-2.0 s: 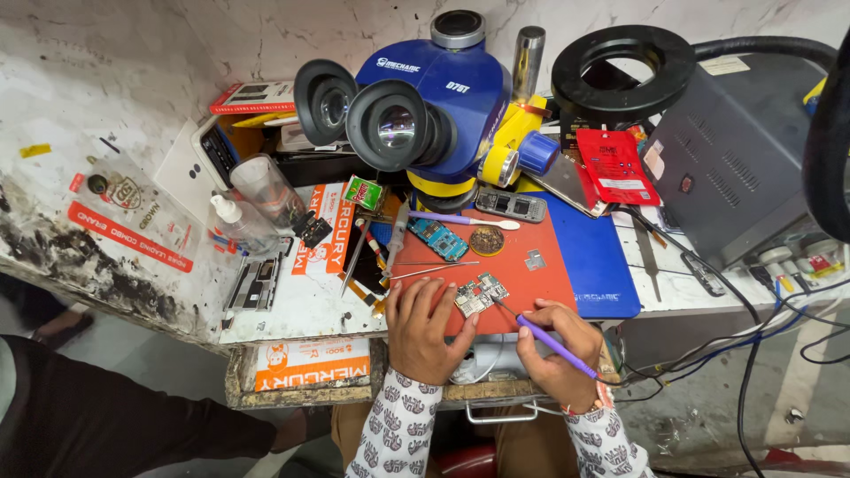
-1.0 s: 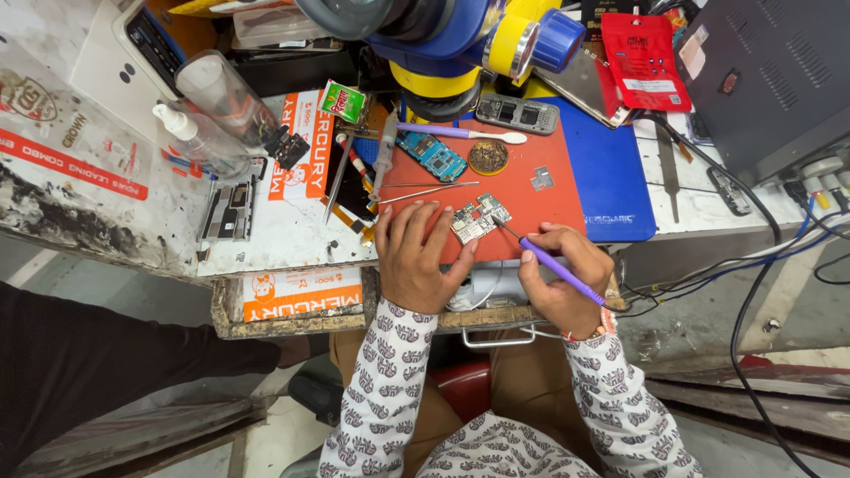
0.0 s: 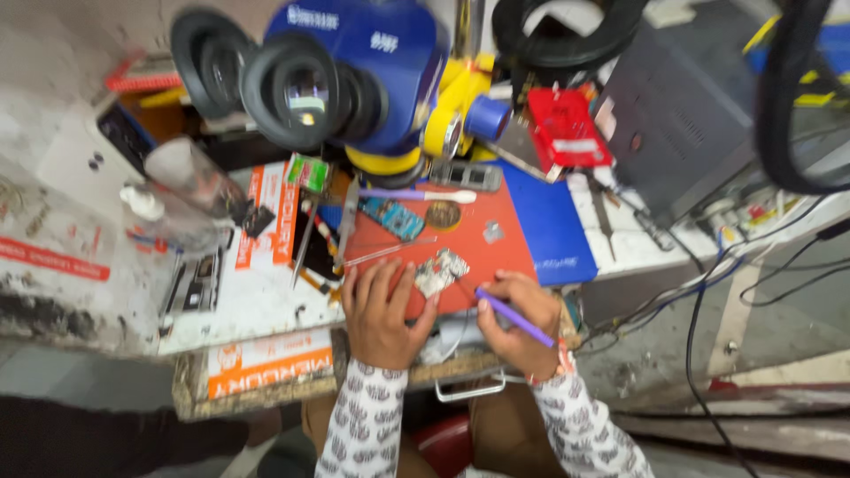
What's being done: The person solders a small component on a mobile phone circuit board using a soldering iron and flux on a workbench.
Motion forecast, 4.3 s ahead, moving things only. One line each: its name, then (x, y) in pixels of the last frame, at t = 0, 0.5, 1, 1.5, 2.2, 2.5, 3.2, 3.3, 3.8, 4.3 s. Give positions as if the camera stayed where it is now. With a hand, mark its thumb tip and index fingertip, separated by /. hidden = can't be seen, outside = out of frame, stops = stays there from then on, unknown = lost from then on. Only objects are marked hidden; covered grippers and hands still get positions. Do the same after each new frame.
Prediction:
purple soldering iron: (507, 312) (510, 316) (508, 320) (505, 319) (504, 321) (503, 318) (502, 319) (503, 321) (506, 326) (503, 330)
left hand: (431, 298)/(409, 266) (430, 301)/(407, 271) (431, 303)/(404, 273) (429, 303)/(403, 270) (427, 302)/(402, 268) (426, 302)/(406, 278) stops

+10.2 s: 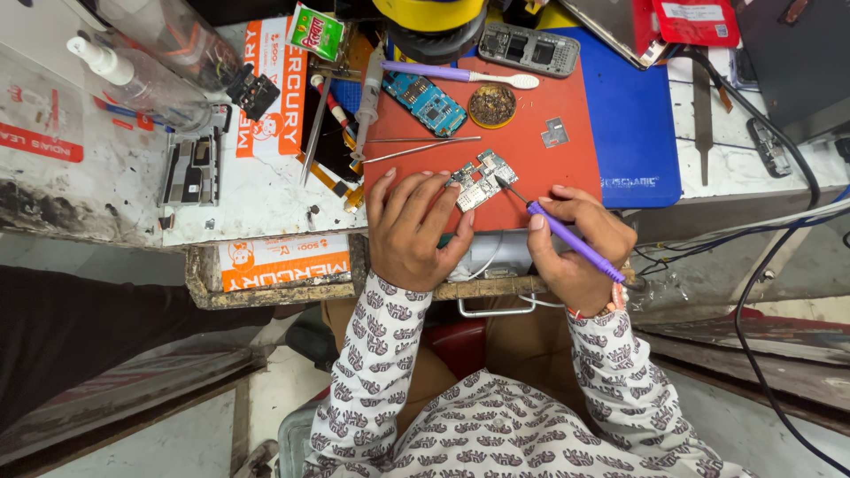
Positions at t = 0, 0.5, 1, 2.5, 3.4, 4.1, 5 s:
purple soldering iron: (564, 234) (567, 240) (565, 242) (582, 232) (575, 230) stops
left hand: (466, 214)/(453, 187) (468, 214)/(457, 189) (474, 214)/(457, 189) (447, 207)/(452, 172) unknown
right hand: (534, 212)/(545, 207) (537, 218)/(547, 211) (537, 216)/(547, 209) (553, 218)/(551, 203) (545, 217)/(543, 202) stops

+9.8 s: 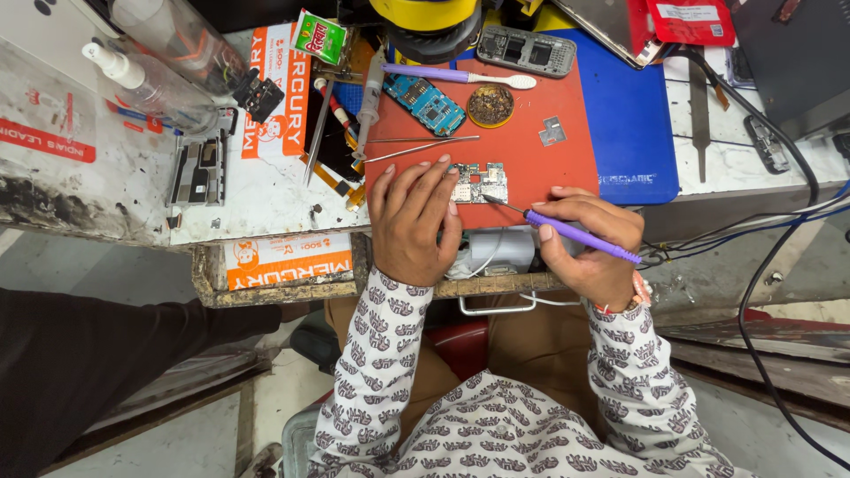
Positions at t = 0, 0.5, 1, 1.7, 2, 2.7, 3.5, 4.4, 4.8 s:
left hand: (448, 206)/(452, 172) (448, 206)/(452, 172) (449, 206)/(452, 172) (451, 201)/(455, 164) (449, 205)/(453, 167) (448, 205)/(451, 169) (454, 202)/(449, 165) (459, 201)/(455, 154) (459, 200)/(456, 154)
right hand: (543, 219)/(538, 205) (541, 219)/(539, 205) (541, 219)/(540, 205) (544, 214)/(541, 197) (542, 218)/(541, 200) (542, 217)/(541, 200) (543, 219)/(542, 200) (556, 215)/(554, 198) (550, 217)/(549, 202)

